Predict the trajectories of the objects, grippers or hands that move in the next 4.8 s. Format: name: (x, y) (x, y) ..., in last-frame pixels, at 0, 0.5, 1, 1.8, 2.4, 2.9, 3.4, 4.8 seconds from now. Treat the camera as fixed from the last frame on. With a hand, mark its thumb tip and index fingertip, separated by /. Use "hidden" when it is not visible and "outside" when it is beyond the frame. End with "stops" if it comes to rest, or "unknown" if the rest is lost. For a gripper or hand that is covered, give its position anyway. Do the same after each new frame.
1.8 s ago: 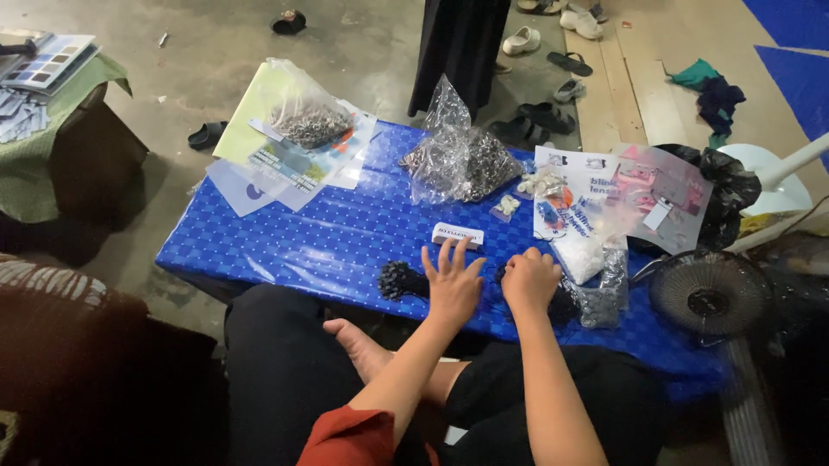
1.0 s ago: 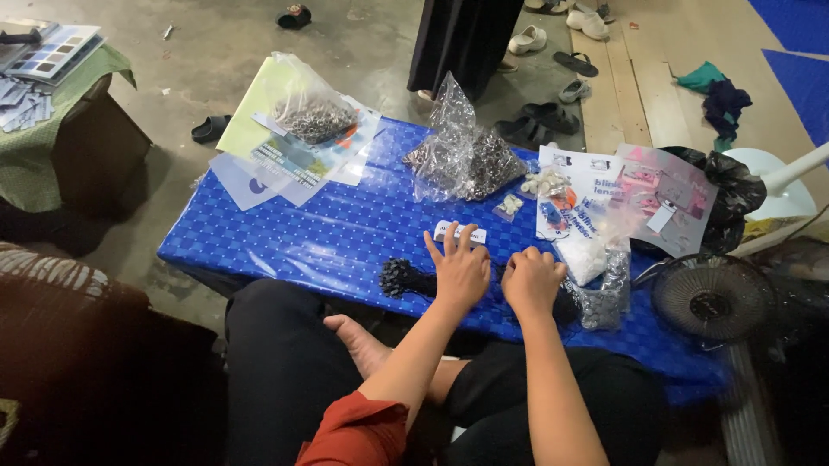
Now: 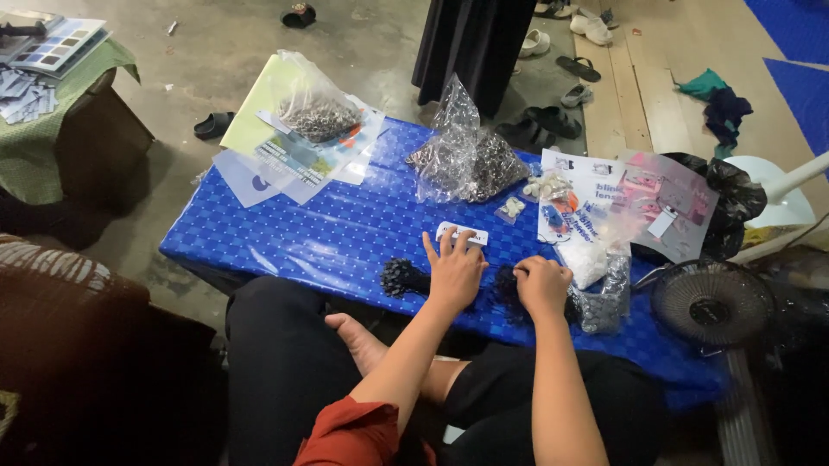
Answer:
thin black tag string: hidden hidden (535, 272) (530, 265) (553, 258) (515, 265) (517, 268) (536, 246)
left hand: (483, 266)/(474, 262) (484, 254)/(475, 253) (489, 259)/(486, 259) (457, 283)/(458, 283) (471, 308)/(473, 303) (505, 279)/(508, 263) (514, 277)/(509, 267) (521, 234)/(524, 227)
right hand: (516, 274)/(516, 274) (524, 280)/(523, 281) (541, 279)/(537, 270) (533, 272)/(529, 273) (559, 256)/(564, 253) (526, 270)/(520, 264) (530, 265)/(524, 260) (555, 269)/(553, 266)

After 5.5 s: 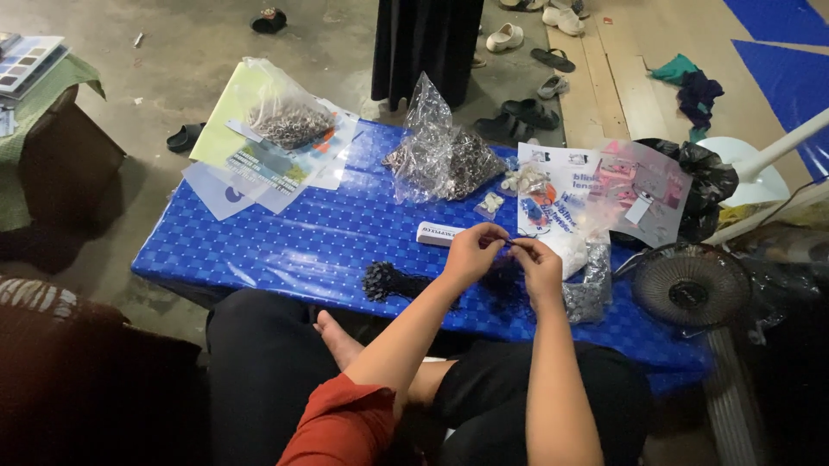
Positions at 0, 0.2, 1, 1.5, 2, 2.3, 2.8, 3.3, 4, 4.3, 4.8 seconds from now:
thin black tag string: (508, 242) (510, 243) (487, 242) (449, 257) (425, 270) (418, 279) (428, 277) hidden hidden hidden hidden
left hand: (500, 245)/(504, 238) (502, 244)/(504, 238) (466, 239)/(468, 236) (416, 250)/(415, 248) (381, 266)/(380, 264) (373, 277)/(373, 275) (373, 277)/(377, 274) (409, 272)/(410, 269) (421, 261)/(416, 257) (390, 274)/(387, 270) (422, 284)/(426, 280)
right hand: (511, 248)/(512, 240) (513, 249)/(513, 243) (502, 250)/(503, 248) (479, 263)/(483, 265) (463, 276)/(466, 281) (458, 289)/(462, 289) (482, 289)/(482, 285) (483, 290)/(483, 286) (503, 288)/(502, 285) (504, 290)/(501, 286) (432, 292)/(428, 266)

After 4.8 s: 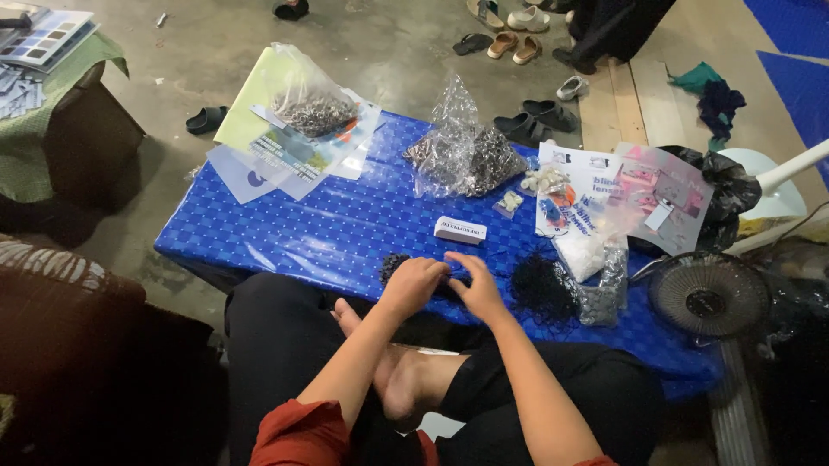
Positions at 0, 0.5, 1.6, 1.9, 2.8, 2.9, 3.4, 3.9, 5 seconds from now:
left hand: (440, 273)/(445, 270) (410, 263)/(410, 261) (417, 272)/(405, 263) (426, 292)/(423, 262) (423, 290)/(427, 280) (422, 285)/(424, 280) (417, 286)/(415, 277) (411, 277)/(416, 246) (446, 290)/(450, 272)
right hand: (449, 282)/(446, 256) (468, 277)/(465, 274) (486, 278)/(474, 277) (446, 300)/(444, 270) (455, 299)/(452, 285) (451, 299)/(451, 289) (463, 293)/(462, 290) (502, 273)/(503, 266) (471, 279)/(467, 275)

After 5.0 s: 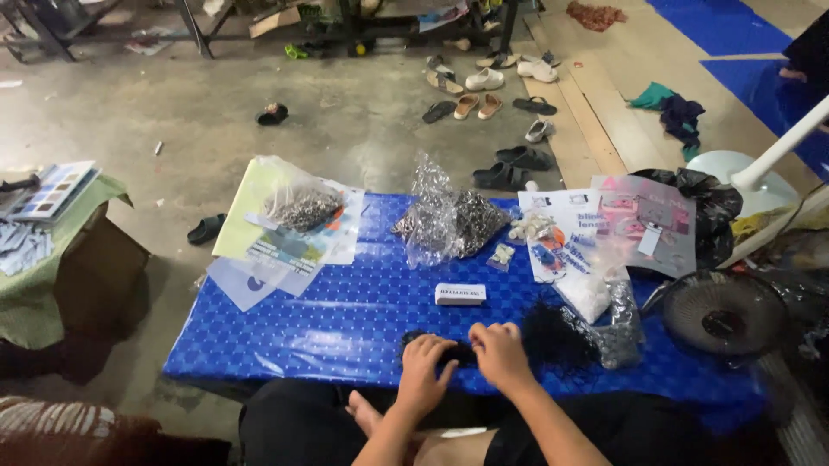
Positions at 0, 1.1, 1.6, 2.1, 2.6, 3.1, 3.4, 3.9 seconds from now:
left hand: (453, 366)/(455, 345) (443, 349)/(440, 346) (425, 340)/(422, 339) (414, 338)/(410, 338) (414, 340)/(413, 341) (416, 342)/(413, 331) stops
right hand: (478, 346)/(474, 342) (471, 340)/(466, 346) (485, 333)/(481, 333) (502, 325)/(496, 329) (504, 340)/(497, 343) (530, 332)/(526, 322) (532, 334)/(527, 338) (557, 331)/(553, 324)

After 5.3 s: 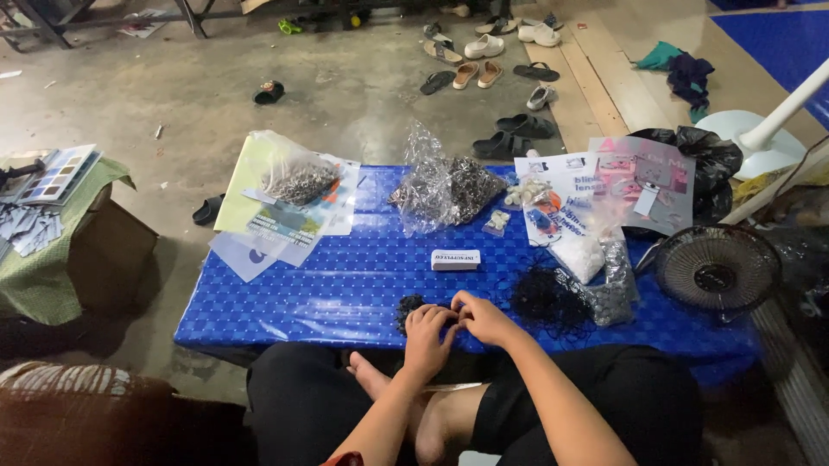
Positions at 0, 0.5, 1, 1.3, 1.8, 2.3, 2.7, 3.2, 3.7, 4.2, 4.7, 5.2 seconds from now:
thin black tag string: (457, 316) (452, 318) (448, 316) (440, 306) (440, 304) (441, 306) (441, 305) hidden hidden hidden hidden hidden
thin black tag string: hidden hidden hidden hidden hidden hidden hidden hidden (518, 287) (501, 304) (503, 300) (514, 302)
left hand: (457, 327)/(458, 320) (449, 329)/(451, 326) (442, 323)/(444, 317) (419, 312)/(419, 311) (403, 308)/(401, 307) (401, 312)/(401, 311) (402, 313)/(404, 309) (405, 317)/(411, 306) (456, 332)/(463, 326) (503, 315)/(499, 304) (494, 310)/(493, 303) (503, 313)/(495, 311)
right hand: (463, 322)/(454, 313) (458, 320)/(453, 321) (456, 319)/(457, 326) (461, 312)/(461, 314) (476, 301)/(476, 304) (484, 305)/(483, 308) (484, 306)/(482, 308) (527, 301)/(524, 298) (521, 291)/(518, 291) (504, 304)/(505, 308) (512, 302)/(511, 302) (529, 292)/(527, 291)

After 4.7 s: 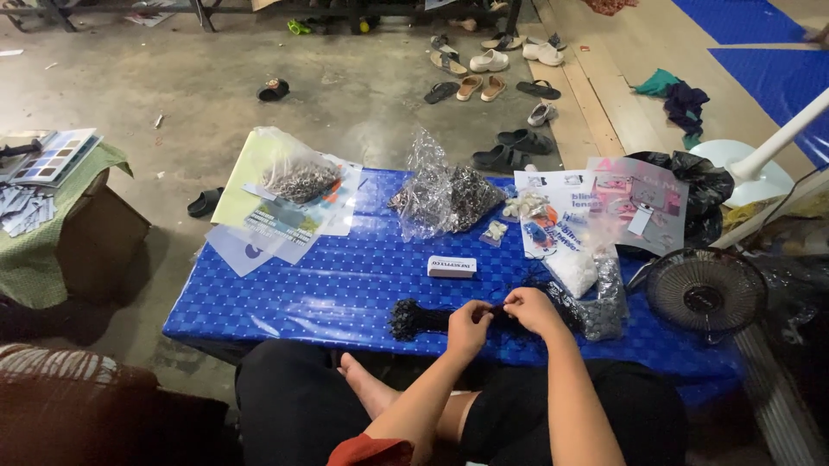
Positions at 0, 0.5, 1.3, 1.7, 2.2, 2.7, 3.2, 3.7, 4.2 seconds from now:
thin black tag string: (499, 307) (509, 310) (522, 300) (505, 303) (498, 302) (495, 302) (482, 307) (453, 307) (445, 312)
left hand: (489, 316)/(489, 309) (498, 320)/(491, 317) (501, 320)/(500, 317) (497, 314)/(500, 310) (496, 306)/(494, 308) (492, 311)/(491, 299) (462, 310)/(469, 306) (407, 308)/(411, 305) (401, 313)/(408, 310)
right hand: (508, 309)/(506, 310) (524, 301)/(523, 300) (545, 285)/(544, 283) (517, 299)/(504, 281) (500, 315)/(487, 298) (501, 307)/(498, 301) (502, 308)/(499, 311) (498, 307)/(494, 312) (487, 317)/(483, 319)

